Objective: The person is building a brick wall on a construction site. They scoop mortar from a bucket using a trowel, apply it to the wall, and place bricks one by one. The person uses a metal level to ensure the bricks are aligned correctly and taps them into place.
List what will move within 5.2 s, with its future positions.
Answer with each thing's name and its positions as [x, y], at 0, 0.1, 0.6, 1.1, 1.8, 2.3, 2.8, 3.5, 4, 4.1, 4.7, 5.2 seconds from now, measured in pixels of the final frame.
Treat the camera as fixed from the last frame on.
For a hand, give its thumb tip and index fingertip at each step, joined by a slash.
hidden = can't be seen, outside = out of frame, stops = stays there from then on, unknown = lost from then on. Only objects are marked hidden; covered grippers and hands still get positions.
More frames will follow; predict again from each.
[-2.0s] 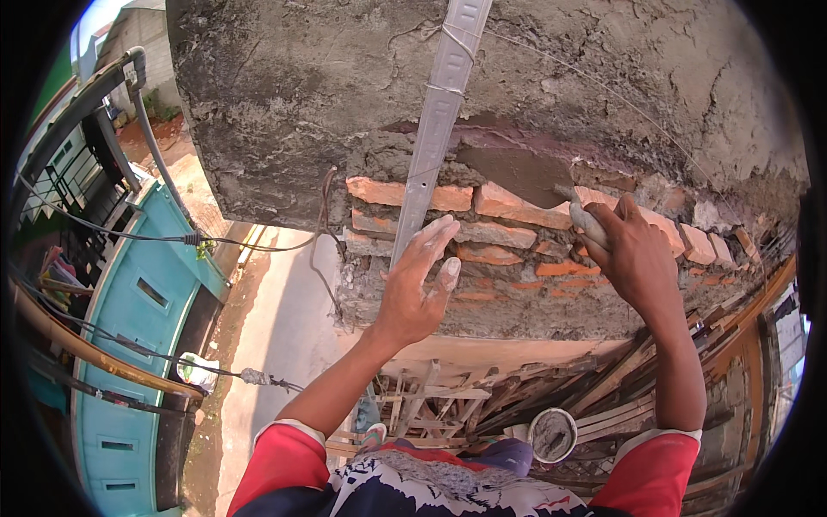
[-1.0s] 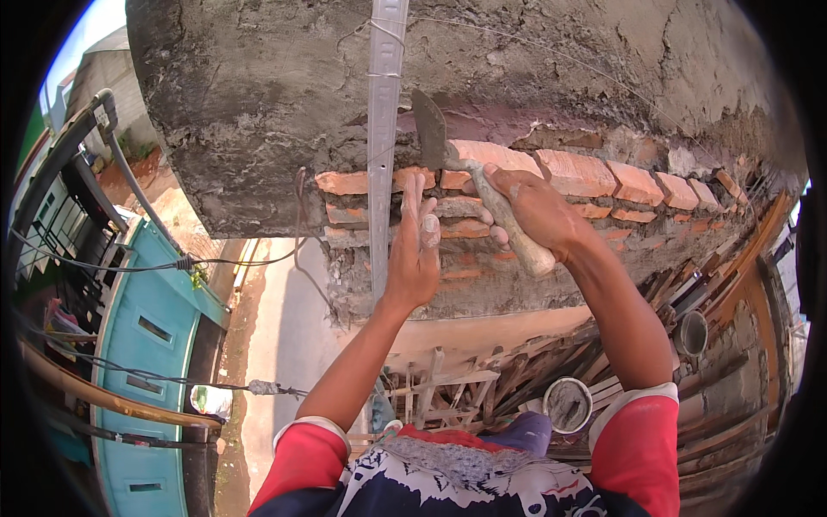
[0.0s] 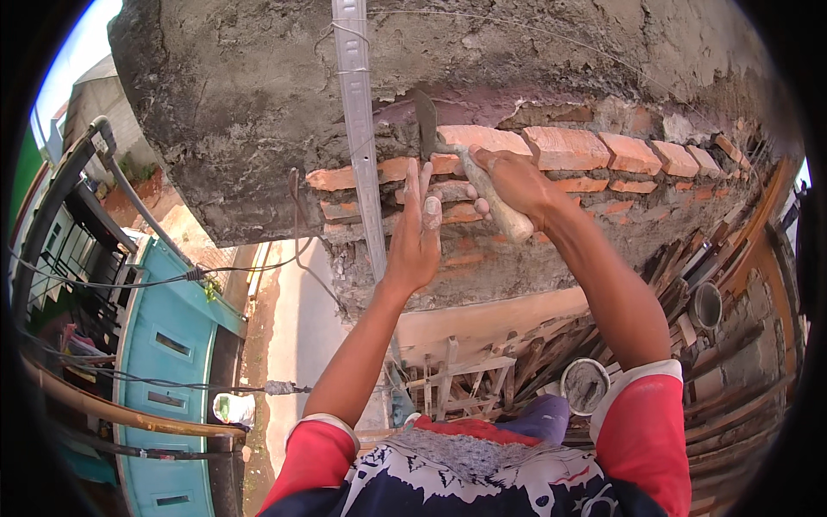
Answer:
steel trowel with pale wooden handle: [450, 153] [448, 150] [446, 149] [501, 156] [582, 404] [580, 410] [574, 404] [608, 294] [482, 112] [498, 112] [504, 119] [647, 226]
left hand: [432, 204]/[411, 161] [431, 202]/[410, 162] [432, 207]/[408, 169] [427, 221]/[403, 181] [388, 392]/[392, 376] [367, 410]/[360, 404] [371, 405]/[365, 401] [396, 401]/[390, 393] [365, 429]/[361, 427] [367, 434]/[365, 428] [366, 409]/[366, 405] [354, 419]/[355, 417]
right hand: [475, 152]/[461, 178] [479, 152]/[464, 177] [473, 150]/[463, 181] [528, 170]/[499, 192] [577, 416]/[581, 421] [572, 418]/[577, 423] [572, 408]/[563, 415] [635, 309]/[633, 326] [529, 149]/[528, 123] [543, 159]/[536, 130] [552, 158]/[541, 129] [633, 276]/[647, 257]

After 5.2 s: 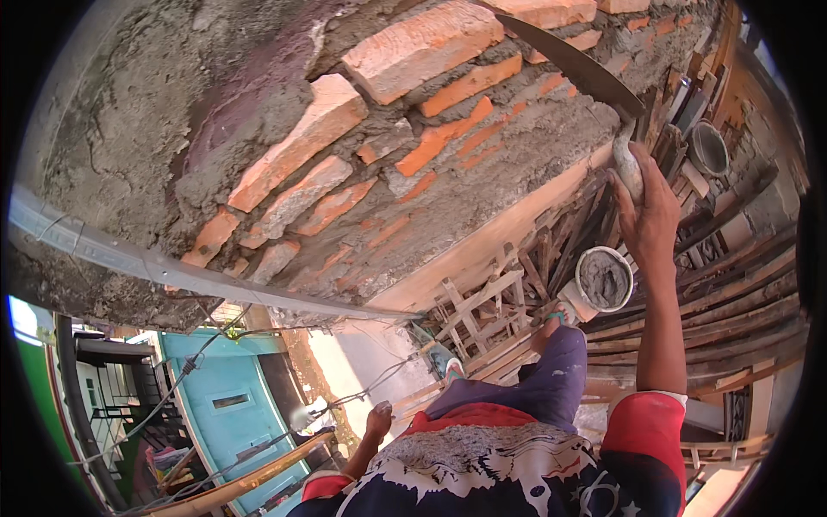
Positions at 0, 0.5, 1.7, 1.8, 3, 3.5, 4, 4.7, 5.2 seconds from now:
steel trowel with pale wooden handle: [610, 98] [597, 293] [610, 310] [611, 308] [382, 6] [433, 2] outside [453, 5] [439, 10]
left hand: [388, 406]/[389, 402] [388, 389]/[387, 385] [580, 274]/[576, 266] [580, 271]/[575, 261] [419, 405]/[416, 402] [402, 387]/[402, 383] [407, 394]/[406, 390] stops
right hand: [612, 179]/[625, 146] [595, 300]/[599, 309] [611, 320]/[603, 327] [612, 319]/[605, 327] [456, 41]/[439, 5] outside outside [563, 5]/outside [545, 7]/outside

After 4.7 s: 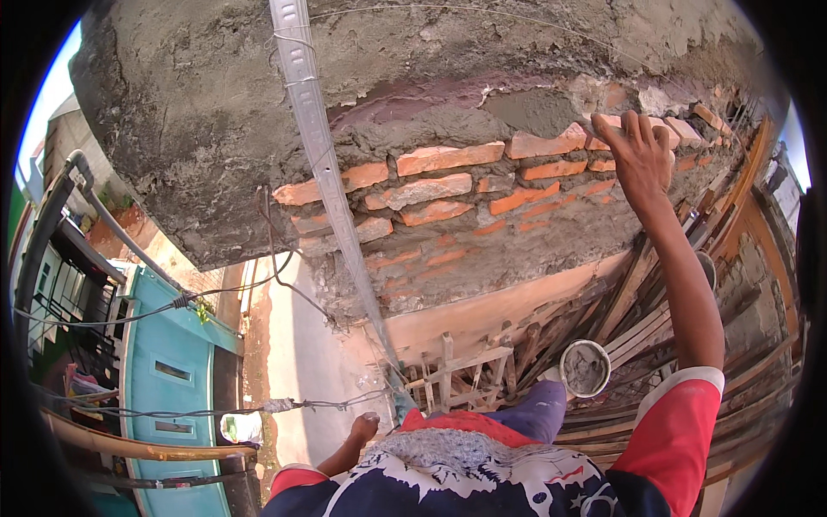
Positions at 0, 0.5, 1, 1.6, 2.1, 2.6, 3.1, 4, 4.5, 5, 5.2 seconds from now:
steel trowel with pale wooden handle: [563, 116] [554, 115] [604, 191] [581, 376] [579, 383] stops
orange brick: hidden hidden hidden hidden hidden [558, 432] [543, 442] [540, 334] [472, 317] [485, 385] [477, 391]
left hand: [378, 420]/[377, 416] [377, 426]/[376, 423] [368, 426]/[371, 421] [355, 408]/[359, 406] [371, 403]/[366, 400] [377, 403]/[373, 400] [373, 407]/[367, 405] [518, 324]/[505, 299] [450, 316]/[435, 299] [466, 380]/[463, 369] [464, 384]/[459, 375]
right hand: [625, 139]/[600, 119] [615, 137]/[594, 113] [579, 245]/[594, 229] [564, 387]/[575, 395] [547, 423]/[550, 431] [553, 440]/[545, 460] [552, 443]/[544, 460] [581, 345]/[590, 316] [493, 355]/[511, 289] [506, 395]/[520, 360] [551, 393]/[565, 386]

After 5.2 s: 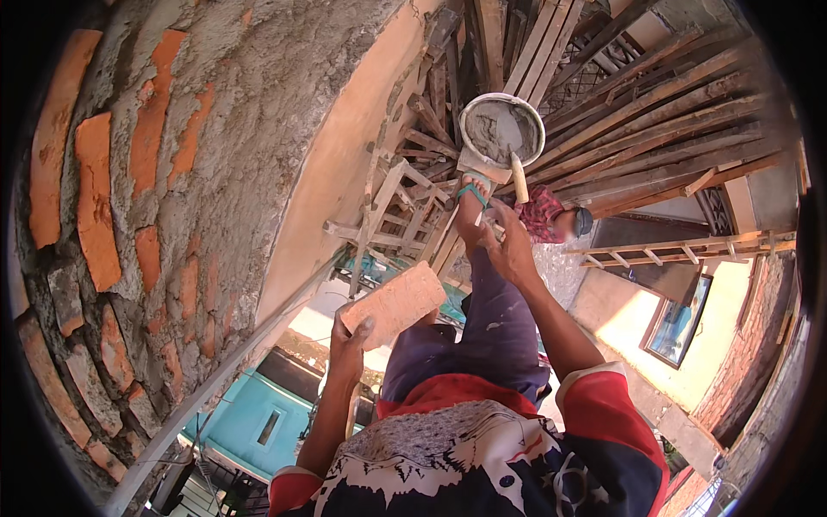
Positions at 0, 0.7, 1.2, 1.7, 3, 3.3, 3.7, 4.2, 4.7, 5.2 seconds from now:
steel trowel with pale wooden handle: [512, 150] [523, 155] [517, 158] [609, 124] [534, 169] [531, 153] [513, 156] stops
orange brick: [393, 305] [409, 234] [466, 156] [466, 147] [431, 161] [400, 223] [381, 235] [219, 332] hidden [63, 407]
left hand: [371, 321]/[361, 304] [392, 245]/[384, 231] [459, 152]/[452, 145] [455, 144]/[448, 138] [428, 158]/[424, 153] [393, 225]/[391, 215] [375, 244]/[369, 228] [222, 446]/[189, 391] [245, 471]/[232, 461] [260, 467]/[249, 458]
right hand: [484, 230]/[495, 203] [521, 196]/[536, 188] [518, 201]/[529, 189] [557, 147]/[567, 143] [538, 203]/[548, 200] [536, 170]/[529, 174] [505, 175]/[518, 147] [270, 412]/[137, 416] unknown

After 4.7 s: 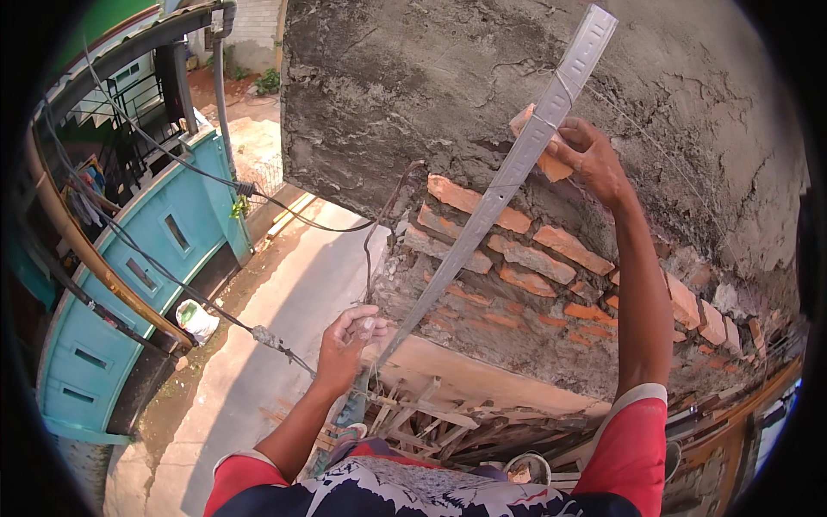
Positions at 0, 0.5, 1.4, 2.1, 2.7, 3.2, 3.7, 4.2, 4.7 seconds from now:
orange brick: [543, 142] [478, 143] [473, 147] [474, 148] [476, 149] [465, 143] hidden hidden hidden
left hand: [371, 326]/[376, 312] [349, 333]/[352, 320] [437, 170]/[436, 142] [429, 168]/[437, 143] [436, 171]/[437, 143] [435, 161]/[434, 137] [366, 174]/[361, 145] [269, 196]/[259, 175] [219, 244]/[205, 233]
right hand: [549, 148]/[554, 130] [485, 149]/[488, 126] [479, 153]/[482, 132] [481, 149]/[483, 132] [484, 150]/[487, 133] [483, 143]/[485, 129] [647, 387]/[645, 371] [533, 490]/[537, 492] [538, 486]/[564, 487]

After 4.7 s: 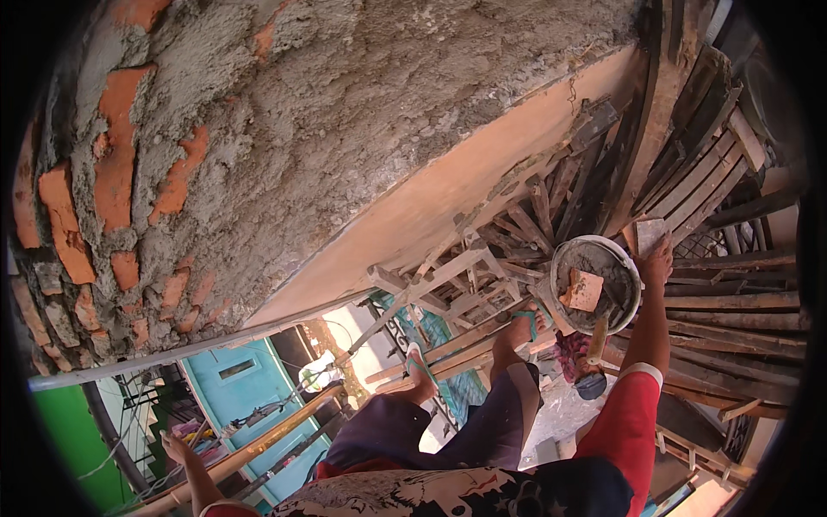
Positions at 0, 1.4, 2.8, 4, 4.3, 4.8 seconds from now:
orange brick: hidden [43, 342] [49, 323] [49, 309] [52, 306] [48, 298]
long brick with grey-white top: [650, 238] [30, 249] [47, 230] [50, 201] [51, 200] [42, 198]
left hand: [161, 429]/[159, 429] [167, 441]/[166, 432] [52, 351]/[44, 347] stops

